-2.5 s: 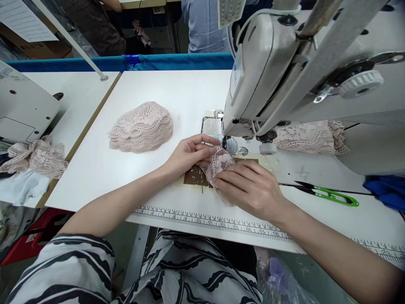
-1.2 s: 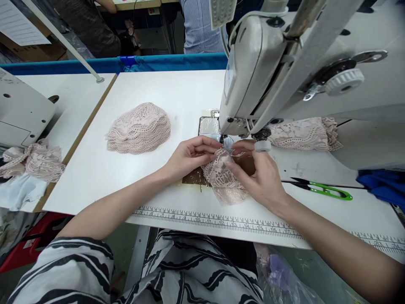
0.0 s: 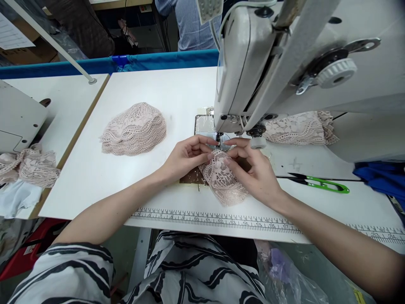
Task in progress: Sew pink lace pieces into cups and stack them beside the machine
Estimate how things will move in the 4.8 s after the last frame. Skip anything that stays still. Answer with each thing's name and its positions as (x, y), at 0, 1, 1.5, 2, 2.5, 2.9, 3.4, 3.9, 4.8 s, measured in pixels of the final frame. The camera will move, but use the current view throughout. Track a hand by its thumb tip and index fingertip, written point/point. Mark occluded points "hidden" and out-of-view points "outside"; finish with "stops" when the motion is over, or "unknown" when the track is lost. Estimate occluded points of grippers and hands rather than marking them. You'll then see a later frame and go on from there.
pink lace cup: (223, 177) (223, 178) (224, 178) (225, 182) (227, 186) (231, 185) (237, 184) stops
left hand: (215, 156)/(216, 145) (215, 156)/(217, 145) (219, 164)/(219, 149) (217, 164)/(219, 143) (221, 174)/(226, 151) (223, 176)/(223, 153) (223, 170)/(228, 156) (223, 168)/(229, 152) (223, 169)/(230, 153)
right hand: (226, 158)/(224, 151) (226, 157)/(224, 152) (223, 159)/(222, 150) (222, 159)/(218, 153) (222, 158)/(224, 162) (226, 154)/(227, 159) (228, 154)/(234, 159) (231, 151)/(229, 155) (230, 152)/(231, 159)

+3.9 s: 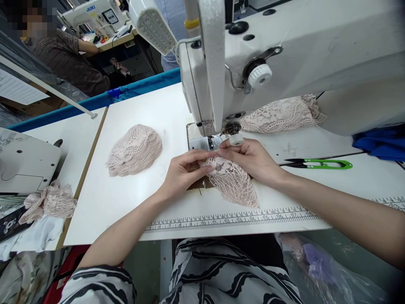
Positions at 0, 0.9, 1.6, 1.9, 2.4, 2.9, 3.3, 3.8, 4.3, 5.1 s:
pink lace cup: (232, 181) (233, 181) (233, 176) (233, 176) (233, 176) (232, 177) (231, 177) (223, 177) (216, 178) (227, 183)
left hand: (215, 169)/(217, 153) (216, 169)/(218, 154) (215, 177)/(215, 147) (217, 181)/(218, 150) (216, 182)/(218, 149) (215, 184)/(218, 149) (215, 185)/(218, 149) (203, 164)/(208, 146) (195, 159)/(203, 143) (205, 177)/(214, 152)
right hand: (217, 152)/(219, 156) (216, 154)/(222, 159) (216, 150)/(227, 152) (217, 149)/(227, 152) (218, 147)/(224, 149) (219, 151)/(225, 149) (219, 153)/(226, 149) (219, 150)/(223, 150) (215, 159)/(215, 156) (223, 157)/(220, 156)

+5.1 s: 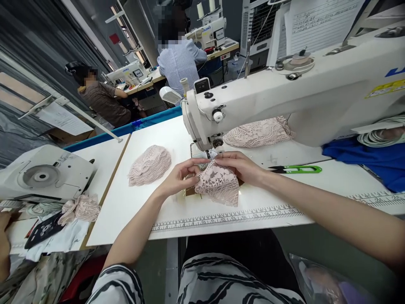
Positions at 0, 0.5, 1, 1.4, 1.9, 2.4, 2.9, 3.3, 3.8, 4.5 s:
left hand: (202, 178)/(209, 161) (206, 189)/(211, 159) (203, 191)/(209, 160) (204, 187)/(210, 160) (203, 191)/(209, 160) (202, 192)/(209, 160) (206, 197)/(211, 170) (214, 181)/(209, 182) (207, 169)/(206, 176) (207, 170)/(205, 177)
right hand: (213, 162)/(213, 163) (212, 163)/(212, 168) (210, 163)/(213, 168) (211, 162)/(215, 168) (212, 164)/(215, 168) (213, 162)/(218, 167) (212, 167)/(213, 172) (210, 171)/(212, 175) (210, 178)/(220, 180) (210, 180)/(217, 177)

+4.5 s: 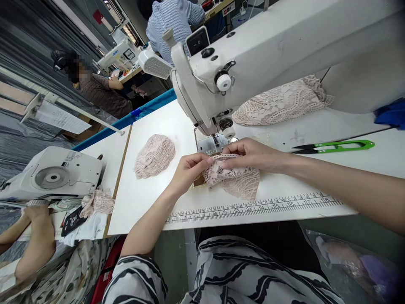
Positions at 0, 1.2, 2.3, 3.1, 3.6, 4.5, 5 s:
pink lace cup: (233, 176) (233, 177) (232, 174) (232, 175) (229, 175) (185, 206) (140, 158)
left hand: (214, 158)/(213, 167) (214, 159)/(212, 167) (214, 158)/(215, 164) (215, 158)/(216, 162) (213, 155)/(210, 164) (191, 187)/(188, 168) (120, 150)/(128, 153)
right hand: (218, 171)/(227, 166) (218, 171)/(227, 166) (221, 170)/(221, 158) (222, 170)/(221, 157) (218, 161)/(219, 154) (182, 189)/(196, 183) (141, 142)/(148, 141)

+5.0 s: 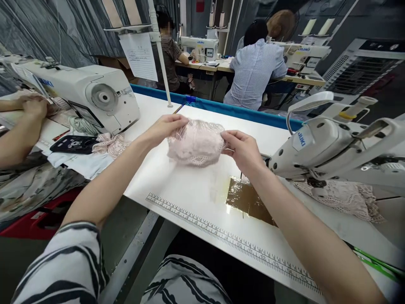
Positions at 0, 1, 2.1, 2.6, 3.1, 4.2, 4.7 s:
pink lace piece: hidden hidden (337, 191) (286, 199) (267, 233) (271, 237) (272, 237)
green thread snips: (373, 262) (373, 262) (373, 262) (373, 262) (373, 262) (397, 251) outside
left hand: (189, 123)/(188, 129) (212, 164)/(220, 158) (269, 207)/(274, 204) (261, 191)/(251, 190) (261, 201)/(256, 202) (305, 210)/(311, 209) (306, 203)/(299, 206)
right hand: (219, 133)/(222, 137) (249, 197)/(241, 192) (321, 201)/(321, 199) (280, 220)/(276, 226) (276, 214)/(271, 210) outside/(374, 243) (402, 265)/(368, 236)

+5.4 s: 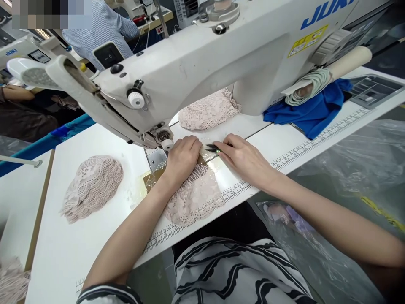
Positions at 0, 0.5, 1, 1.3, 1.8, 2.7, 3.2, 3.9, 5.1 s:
pink lace piece: (193, 194) (193, 194) (193, 194) (193, 194) (193, 194) (193, 194) (193, 194) (193, 194) (182, 198)
green thread snips: (220, 150) (218, 149) (217, 149) (214, 148) (207, 142) (251, 137) stops
left hand: (196, 145)/(199, 148) (196, 145)/(199, 148) (197, 144)/(198, 148) (196, 143)/(198, 147) (193, 138)/(195, 140) (195, 140)/(197, 138) (200, 143)/(204, 143) (206, 153)/(214, 146) (170, 179)/(163, 181)
right hand: (220, 152)/(215, 147) (218, 152)/(211, 147) (217, 152)/(209, 148) (213, 150)/(206, 148) (207, 144)/(202, 143) (209, 160)/(206, 144) (218, 152)/(217, 141) (346, 184)/(340, 183) (198, 193)/(191, 191)

